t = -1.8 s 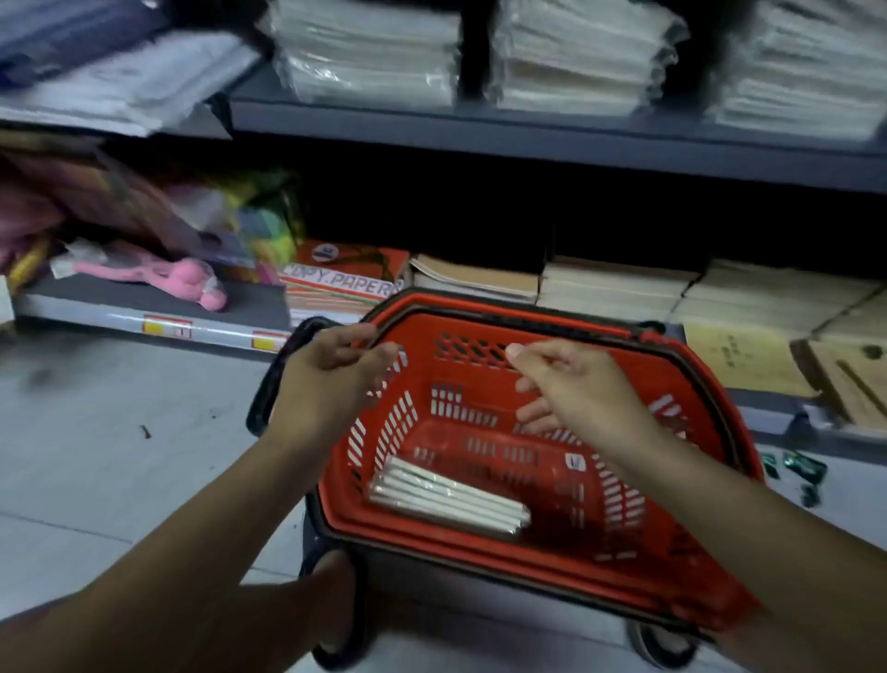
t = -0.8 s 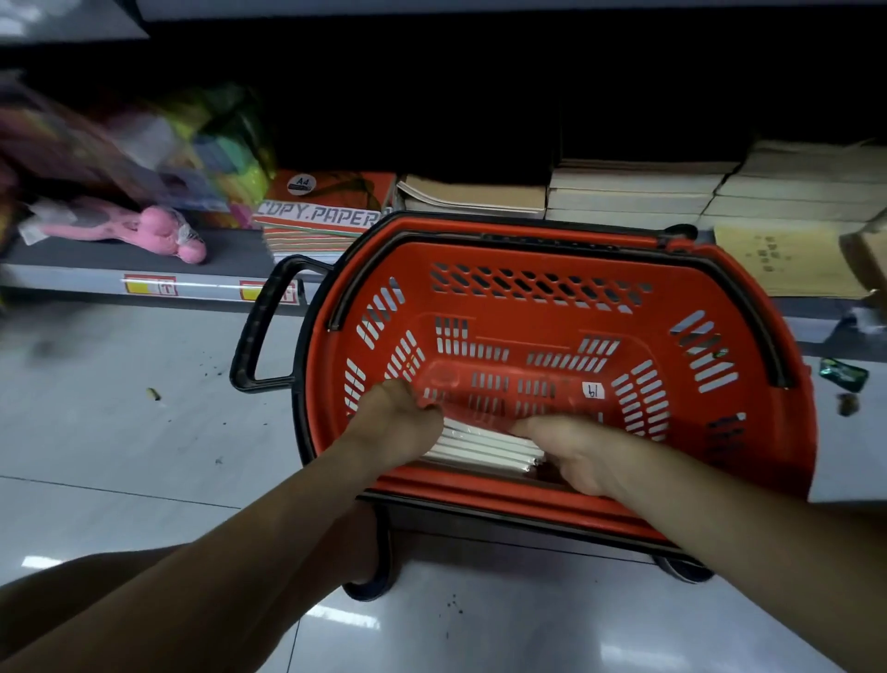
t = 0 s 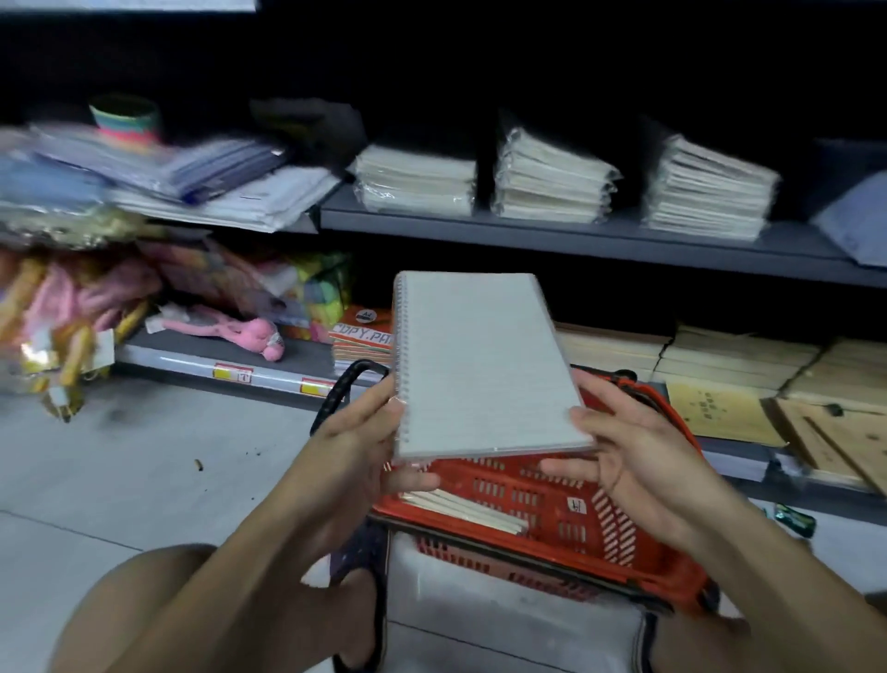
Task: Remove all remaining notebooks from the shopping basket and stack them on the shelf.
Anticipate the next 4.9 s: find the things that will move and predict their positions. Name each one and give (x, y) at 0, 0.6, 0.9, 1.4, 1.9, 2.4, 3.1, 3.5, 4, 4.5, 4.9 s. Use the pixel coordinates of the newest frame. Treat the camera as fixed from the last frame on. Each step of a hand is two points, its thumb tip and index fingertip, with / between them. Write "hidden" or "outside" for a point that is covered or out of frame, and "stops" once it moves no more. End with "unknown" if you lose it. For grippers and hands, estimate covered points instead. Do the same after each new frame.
white spiral notebook in plastic wrap: (482, 364) (419, 272) (404, 178) (402, 159) (413, 143) (417, 150) stops
white spiral notebook in plastic wrap: (471, 506) (471, 506) (471, 506) (471, 506) (471, 506) (471, 506) (471, 506) (476, 503) (485, 496) (473, 344) (437, 285)
left hand: (406, 402)/(428, 369) (348, 339)/(355, 316) (332, 204)/(338, 198) (341, 195)/(330, 187) (364, 163)/(350, 153) (386, 183)/(364, 165) (438, 416)/(447, 418) (437, 467)/(435, 486) (435, 447)/(440, 448) (401, 409)/(419, 376) (351, 351)/(362, 316)
right hand: (566, 411)/(551, 368) (490, 337)/(492, 291) (462, 222)/(466, 192) (453, 198)/(469, 188) (464, 164)/(465, 166) (474, 198)/(475, 197) (509, 449)/(517, 473) (503, 497)/(510, 511) (513, 501)/(519, 503) (560, 405)/(555, 365) (520, 366)/(525, 322)

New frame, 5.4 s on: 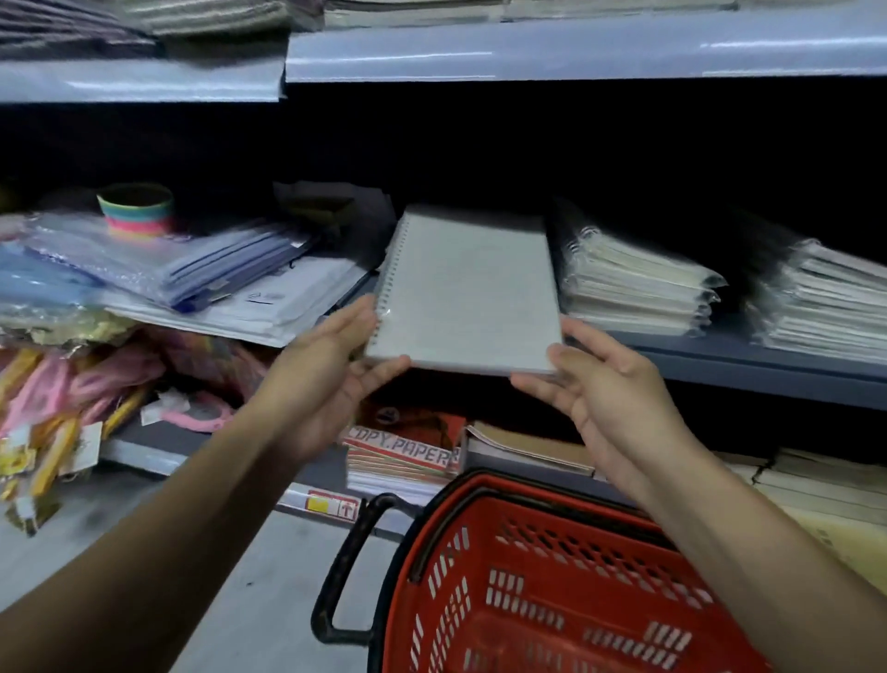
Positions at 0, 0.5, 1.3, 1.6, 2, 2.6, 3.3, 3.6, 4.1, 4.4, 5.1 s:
white spiral notebook in plastic wrap: (468, 289) (462, 271) (466, 241) (466, 241) (466, 241) (466, 241) (466, 241) (466, 241) (466, 241) hidden hidden
white spiral notebook in plastic wrap: outside outside outside outside outside outside outside (602, 585) (518, 401) (471, 277) (467, 241)
left hand: (373, 315)/(390, 293) (392, 305)/(371, 283) (420, 259)/(408, 243) (463, 384)/(460, 367) (495, 622)/(495, 604) outside outside outside/(538, 621) (425, 547)/(423, 455) (404, 345)/(392, 289) (396, 254)/(381, 238)
right hand: (550, 353)/(551, 324) (519, 320)/(541, 304) (531, 262)/(560, 246) (609, 403)/(607, 390) (586, 646)/(593, 662) outside outside outside/(707, 614) (644, 524)/(626, 425) (553, 336)/(558, 285) (531, 271)/(539, 264)

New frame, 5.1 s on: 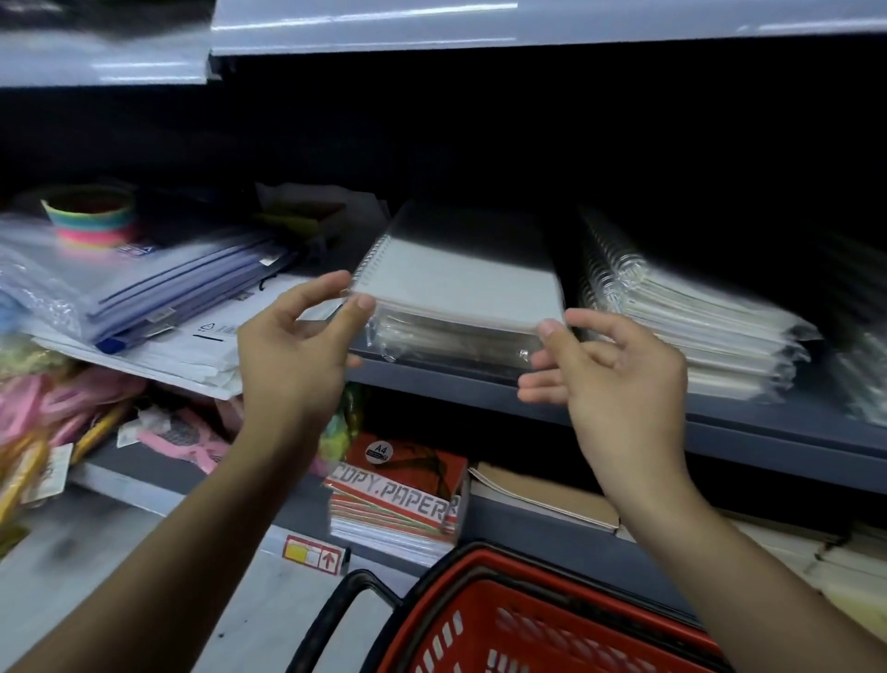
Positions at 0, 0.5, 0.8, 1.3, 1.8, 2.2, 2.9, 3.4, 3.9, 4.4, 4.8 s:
white spiral notebook in plastic wrap: (464, 271) (464, 249) (464, 255) (464, 255) (464, 255) (464, 255) (464, 255) (464, 255) (464, 255) hidden hidden
white spiral notebook in plastic wrap: outside outside outside outside outside outside outside outside outside (450, 318) (436, 302)
left hand: (364, 293)/(347, 269) (381, 262)/(365, 243) (390, 290)/(373, 265) outside/(453, 666) outside outside outside unknown
right hand: (550, 321)/(561, 308) (543, 287)/(555, 272) (557, 339)/(572, 313) outside outside outside outside unknown

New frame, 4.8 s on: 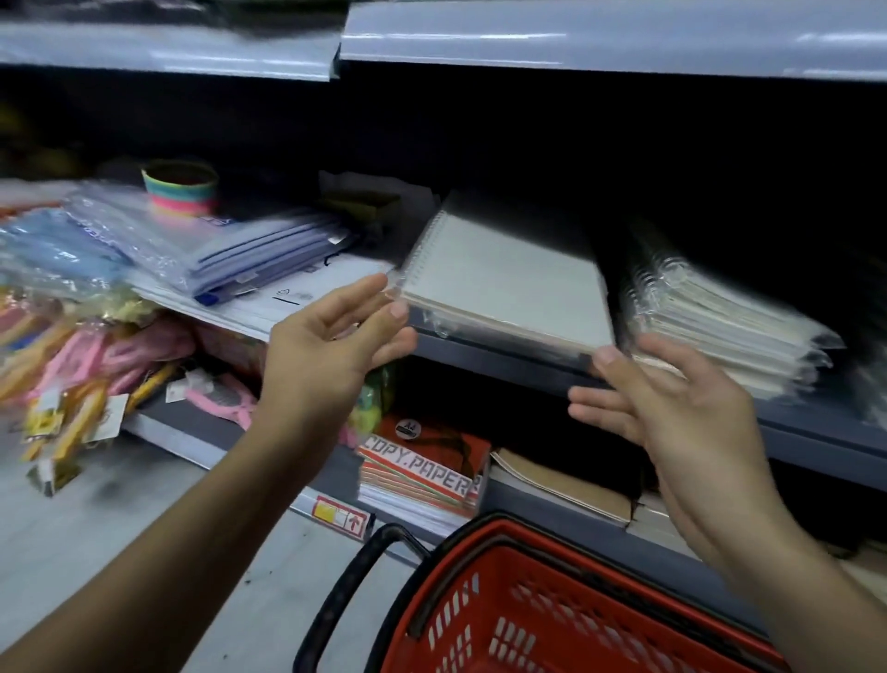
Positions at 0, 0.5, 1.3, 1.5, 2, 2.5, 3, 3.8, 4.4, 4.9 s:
white spiral notebook in plastic wrap: (510, 278) (518, 244) (521, 245) (521, 245) (521, 245) (521, 245) (521, 245) (521, 245) hidden hidden
white spiral notebook in plastic wrap: outside outside outside outside outside outside outside (599, 638) (549, 378) (523, 259)
left hand: (398, 306)/(386, 274) (435, 245)/(425, 238) (502, 430)/(497, 402) (511, 585)/(510, 559) outside outside outside outside/(438, 643) (406, 488)/(426, 403) (429, 259)/(415, 241)
right hand: (602, 347)/(629, 328) (589, 290)/(598, 280) (706, 518)/(697, 492) outside/(715, 662) outside outside outside outside (733, 548)/(707, 444) (610, 307)/(621, 297)

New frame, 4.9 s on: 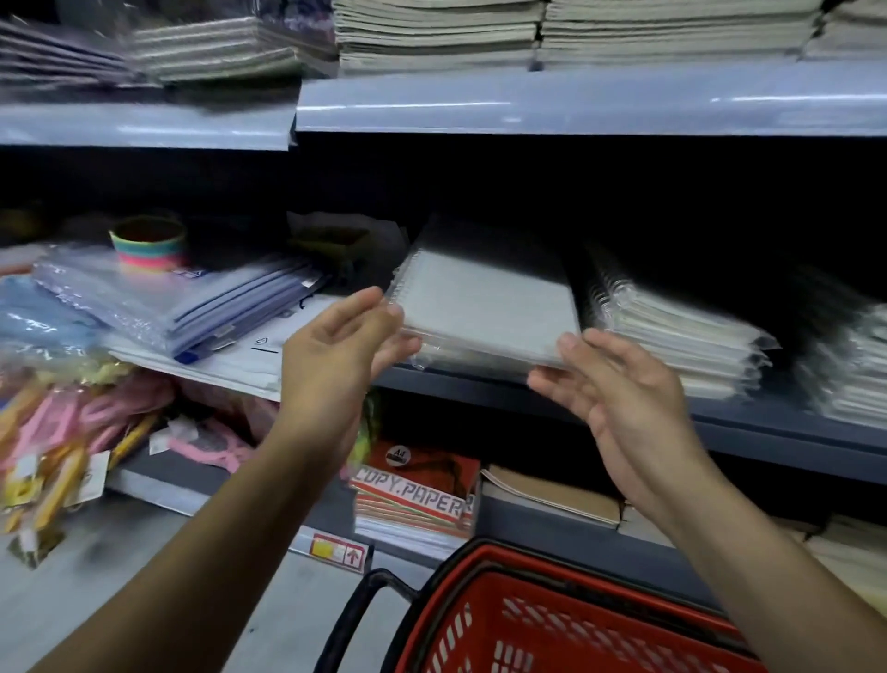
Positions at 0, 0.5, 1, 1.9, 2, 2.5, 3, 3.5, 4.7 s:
white spiral notebook in plastic wrap: (485, 294) (481, 267) (479, 264) (479, 264) (479, 264) (479, 264) (479, 264) (479, 264) hidden
white spiral notebook in plastic wrap: outside outside outside outside outside outside outside outside (489, 291)
left hand: (397, 310)/(383, 291) (409, 278)/(390, 258) (437, 307)/(398, 259) outside outside outside outside outside (406, 297)/(398, 279)
right hand: (564, 338)/(576, 323) (545, 304)/(562, 291) (573, 320)/(586, 294) outside outside outside outside outside (556, 327)/(581, 310)

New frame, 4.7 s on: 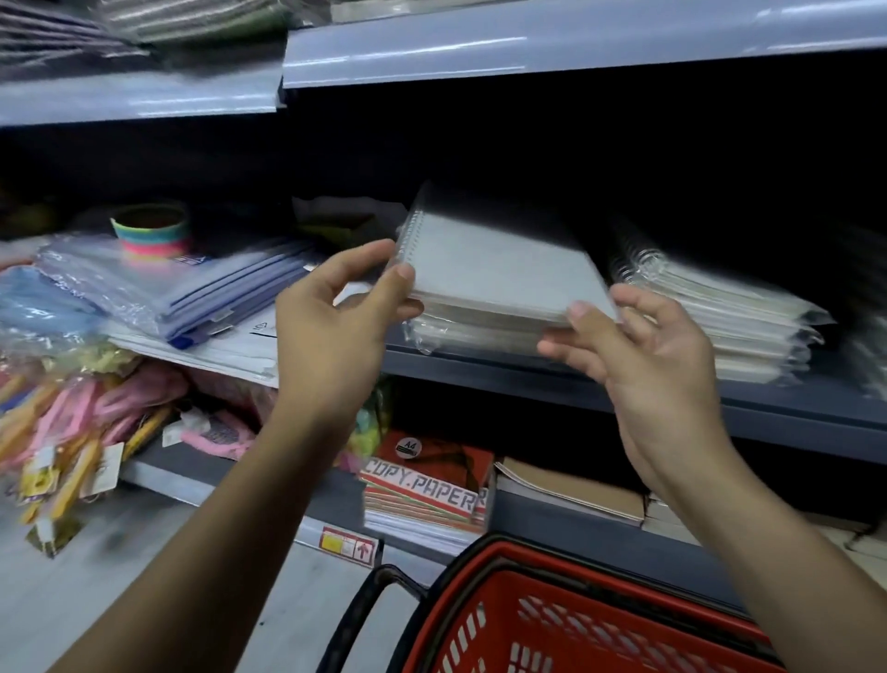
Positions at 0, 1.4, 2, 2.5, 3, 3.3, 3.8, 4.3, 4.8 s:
white spiral notebook in plastic wrap: (499, 261) (492, 220) stops
left hand: (404, 267)/(396, 247) (453, 338)/(401, 277) (452, 250)/(410, 268) (477, 290)/(412, 262) (673, 332)/(603, 287) (665, 314)/(611, 285) (662, 326)/(625, 276) outside outside
right hand: (574, 298)/(603, 280) (533, 334)/(559, 317) (544, 266)/(548, 319) (557, 308)/(582, 288) (781, 331)/(842, 314) (761, 321)/(772, 342) (751, 335)/(768, 332) outside outside

